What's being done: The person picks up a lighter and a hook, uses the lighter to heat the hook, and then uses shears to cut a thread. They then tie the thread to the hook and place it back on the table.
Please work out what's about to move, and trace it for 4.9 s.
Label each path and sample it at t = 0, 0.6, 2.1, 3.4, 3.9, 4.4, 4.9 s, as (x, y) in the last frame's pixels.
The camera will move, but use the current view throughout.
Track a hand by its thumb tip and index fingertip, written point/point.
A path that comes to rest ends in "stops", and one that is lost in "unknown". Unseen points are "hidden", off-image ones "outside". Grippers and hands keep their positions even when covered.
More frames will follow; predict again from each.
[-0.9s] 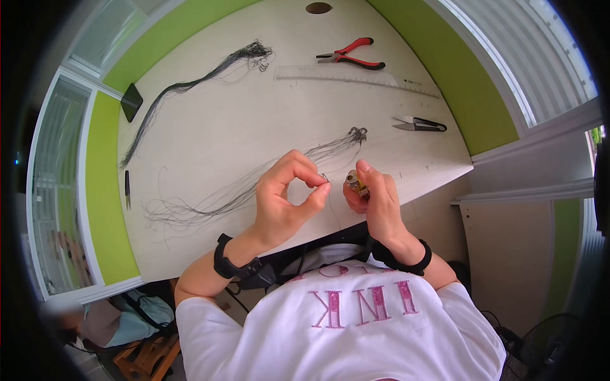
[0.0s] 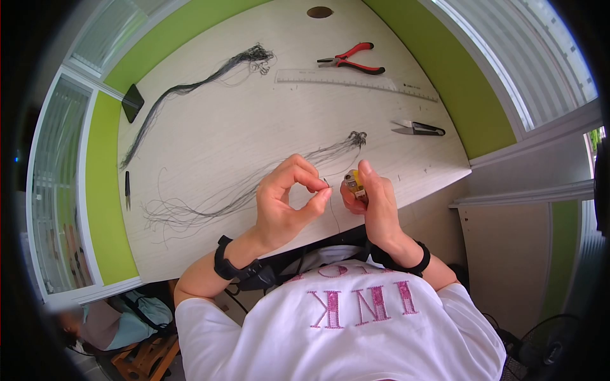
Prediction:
yellow lighter: (356, 185) (360, 181) (355, 217) (366, 212) (361, 213) (356, 207) (377, 186)
small fishing hook with thread: (326, 183) (334, 186) (337, 195) stops
left hand: (325, 194)/(319, 191) (329, 197)/(326, 194) (332, 203)/(333, 201) (329, 196)/(331, 197) (329, 200)/(331, 199) (329, 198)/(329, 198) (328, 203)/(327, 205)
right hand: (355, 165)/(356, 201) (339, 186)/(341, 182) (351, 205)/(348, 188) (354, 198)/(349, 184) (348, 202)/(349, 187) (338, 202)/(347, 186) (365, 185)/(354, 169)

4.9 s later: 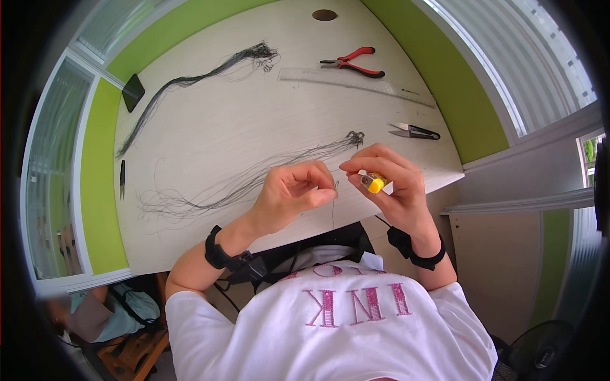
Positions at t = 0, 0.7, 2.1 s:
yellow lighter: (375, 182) (370, 182) (365, 174)
left hand: (326, 197)/(325, 198) (327, 189)/(331, 189) (322, 185)/(323, 182)
right hand: (363, 180)/(353, 164) (358, 191)/(354, 177) (343, 183)/(341, 186)

